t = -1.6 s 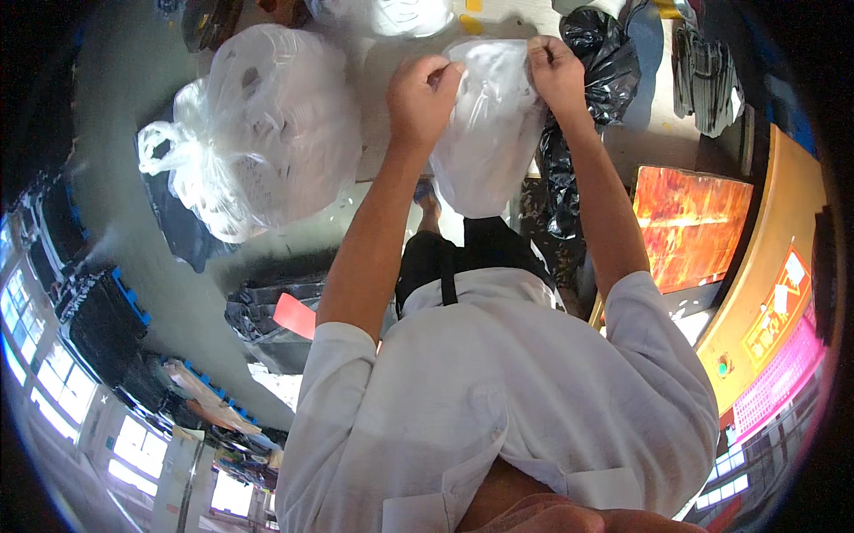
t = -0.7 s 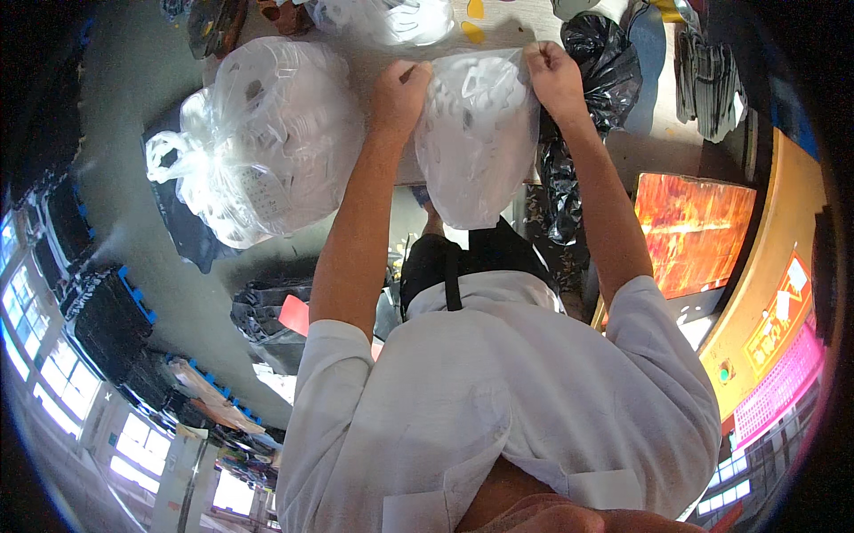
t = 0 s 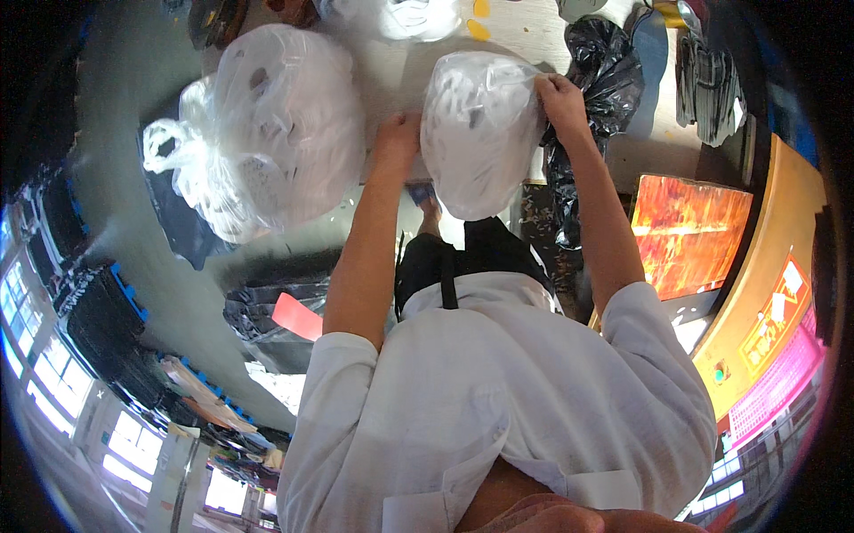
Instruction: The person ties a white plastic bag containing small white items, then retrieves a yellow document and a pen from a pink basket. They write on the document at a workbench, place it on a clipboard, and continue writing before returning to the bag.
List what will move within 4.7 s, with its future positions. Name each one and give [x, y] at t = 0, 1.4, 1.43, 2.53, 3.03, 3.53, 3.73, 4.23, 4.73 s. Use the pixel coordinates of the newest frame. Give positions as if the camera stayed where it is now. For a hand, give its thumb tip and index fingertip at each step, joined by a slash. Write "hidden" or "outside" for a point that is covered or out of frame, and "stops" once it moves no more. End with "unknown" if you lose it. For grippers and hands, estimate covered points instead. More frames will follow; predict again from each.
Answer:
translucent plastic bag of white perforated cutouts: [480, 131] [484, 142] [482, 144] [483, 134] [482, 135] [479, 139] [478, 139] [463, 162] [463, 119]
left hand: [411, 112]/[421, 120] [425, 162]/[428, 175] [431, 168]/[433, 181] [443, 195]/[446, 201] [450, 195]/[458, 194] [403, 174]/[410, 179] [424, 106]/[433, 115] [413, 113]/[437, 112] [388, 118]/[412, 106]
right hand: [538, 76]/[535, 83] [524, 184]/[514, 185] [520, 187]/[510, 188] [502, 199]/[502, 204] [497, 195]/[495, 202] [526, 178]/[523, 181] [525, 122]/[507, 126] [502, 136]/[485, 133] [492, 185]/[480, 142]

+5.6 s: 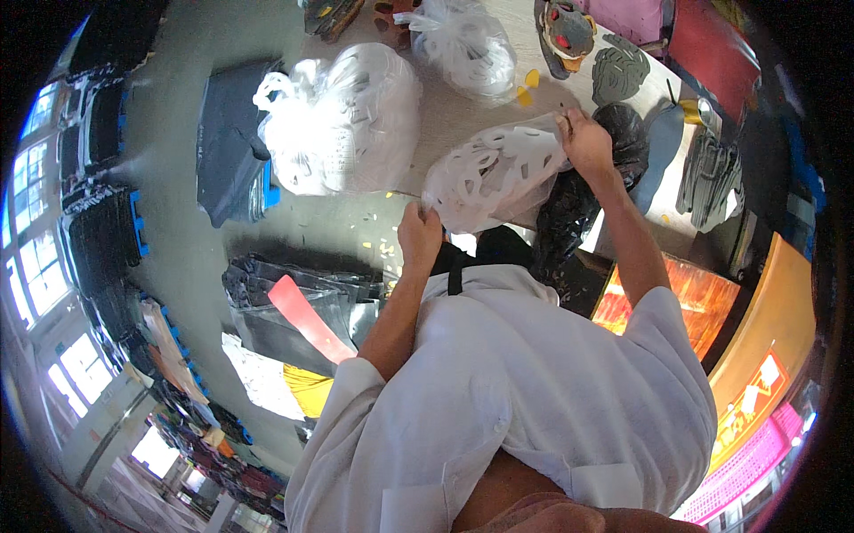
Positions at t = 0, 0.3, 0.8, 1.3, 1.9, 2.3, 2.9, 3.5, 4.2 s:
translucent plastic bag of white perforated cutouts: [494, 173] [498, 174] [504, 166] [497, 193] [496, 185] [483, 177] [487, 178] [473, 157] [488, 160]
left hand: [432, 208]/[430, 213] [440, 209]/[446, 213] [450, 198]/[446, 190] [427, 228]/[435, 218] [408, 180]/[419, 155] [426, 195]/[410, 173] [382, 175]/[394, 187] [473, 195]/[465, 184] [493, 190]/[483, 173]
right hand: [559, 118]/[566, 118] [559, 133]/[558, 122] [585, 112]/[577, 107] [583, 205]/[570, 195] [579, 239]/[579, 199] [539, 199]/[553, 174] [598, 186]/[591, 200] [484, 174]/[486, 154] [525, 159]/[521, 150]

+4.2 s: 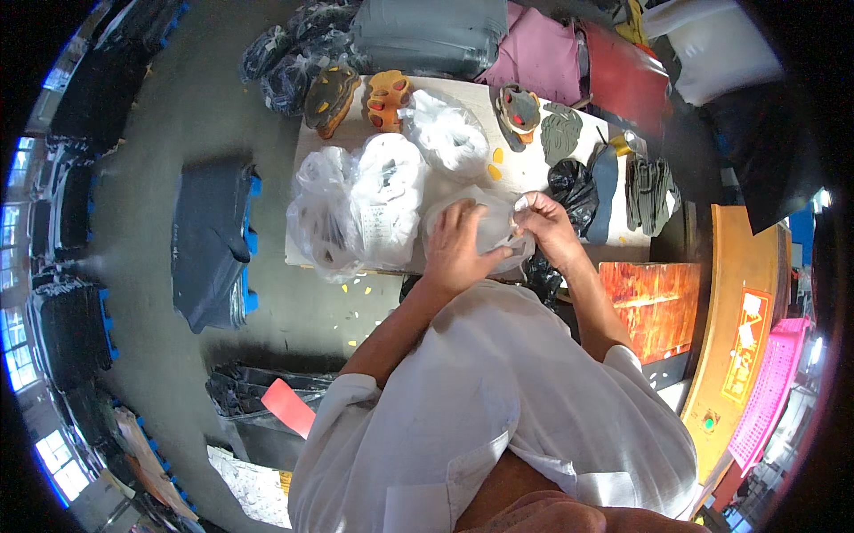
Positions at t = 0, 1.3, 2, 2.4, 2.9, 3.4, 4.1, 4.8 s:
left hand: [500, 245]/[489, 233] [480, 202]/[484, 201] [460, 213]/[463, 201] [452, 260]/[449, 256] [458, 220]/[458, 221] [456, 249]/[467, 226] [452, 236]/[458, 246] [477, 205]/[481, 191]
right hand: [518, 216]/[514, 209] [500, 205]/[493, 202] [466, 207]/[456, 205] [497, 192]/[494, 192] [488, 189]/[483, 189] [492, 198]/[480, 191] [502, 182]/[490, 176] [499, 198]/[484, 179]

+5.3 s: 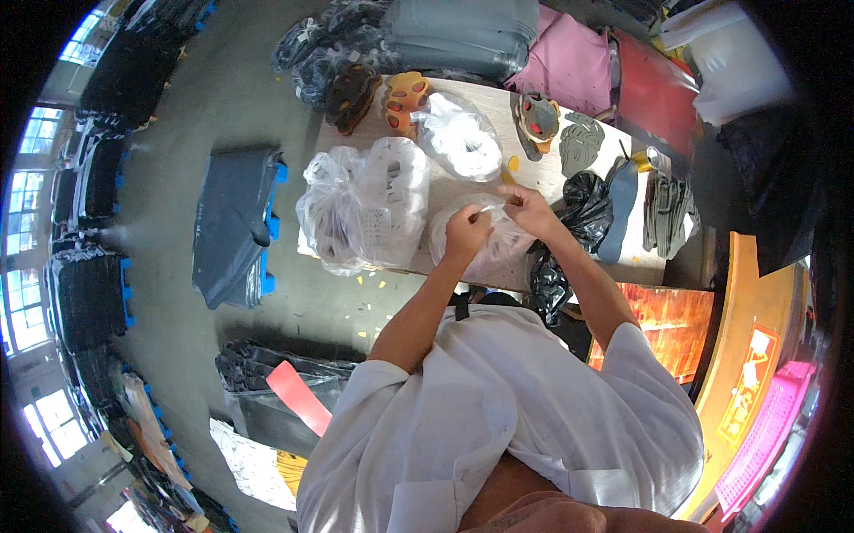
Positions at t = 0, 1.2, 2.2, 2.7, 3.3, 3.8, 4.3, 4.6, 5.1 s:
translucent plastic bag of white perforated cutouts: [486, 235] [479, 236] [472, 236] [474, 236] [480, 236] [478, 237] [466, 222] stops
small knotted plastic bag of white pieces: [460, 137] [460, 137] [460, 137] [466, 143] [468, 142] [557, 177] [539, 230] [522, 226] [525, 225]
left hand: [488, 219]/[486, 217] [454, 255]/[446, 259] [495, 253]/[485, 265] [499, 262]/[488, 274] [498, 260]/[479, 249] [484, 252]/[477, 251] [470, 227]/[462, 232] [481, 229]/[468, 237] [492, 218]/[501, 208]
right hand: [509, 207]/[501, 193] [518, 214]/[528, 214] [479, 210]/[476, 203] [455, 115]/[441, 101] [489, 99]/[487, 105] [615, 138]/[608, 144] [582, 196]/[576, 200] [534, 190]/[531, 196] [530, 188]/[539, 193]

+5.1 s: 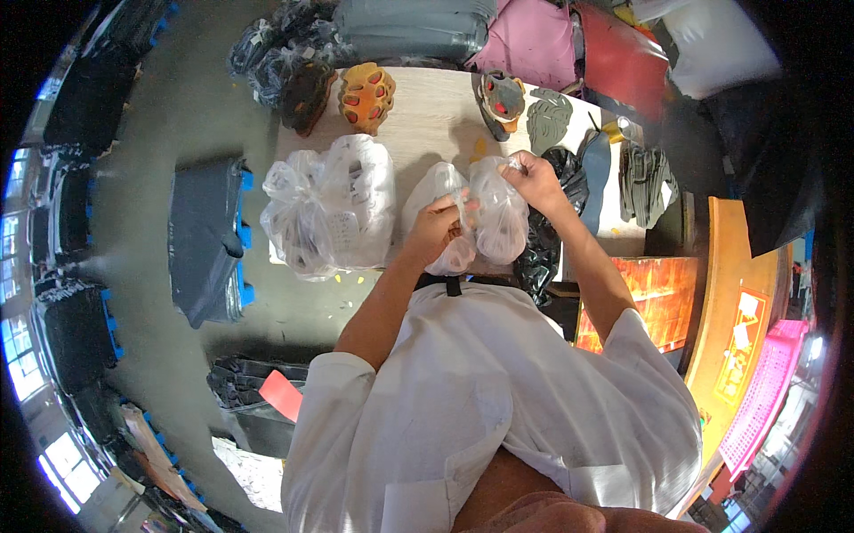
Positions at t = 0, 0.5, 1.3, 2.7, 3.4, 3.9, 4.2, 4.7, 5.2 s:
left hand: [463, 206]/[472, 195] [492, 205]/[497, 207] [487, 203]/[491, 205] [482, 197]/[488, 201] [479, 200]/[478, 203] [469, 199]/[469, 201] [478, 207]/[476, 209] [476, 227]/[464, 229] [461, 246]/[449, 251]
right hand: [500, 171]/[510, 175] [491, 193]/[497, 194] [516, 190]/[506, 173] [496, 189]/[489, 178] [498, 197]/[489, 201] [482, 207]/[471, 203] [491, 198]/[482, 195] [505, 210]/[488, 197] [499, 224]/[506, 220]

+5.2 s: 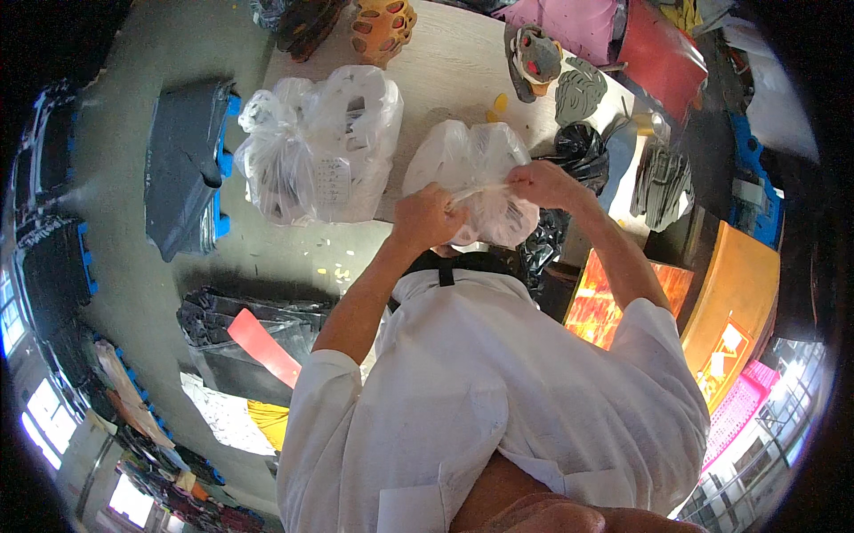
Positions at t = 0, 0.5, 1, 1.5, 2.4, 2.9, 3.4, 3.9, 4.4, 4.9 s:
left hand: [462, 209]/[447, 210] [466, 220]/[457, 222] [483, 199]/[475, 196] [478, 211]/[474, 213] [478, 182]/[491, 174] [484, 168]/[493, 160] [490, 177]/[491, 177] [496, 180]/[489, 176] [470, 178]/[469, 173] [463, 190]/[458, 180]
right hand: [508, 192]/[516, 188] [506, 176]/[512, 171] [497, 182]/[500, 195] [506, 175]/[505, 169] [510, 187]/[500, 185] [502, 176]/[493, 170] [502, 176]/[494, 167] [505, 181]/[503, 173] [514, 174]/[508, 175] [504, 185]/[500, 180]

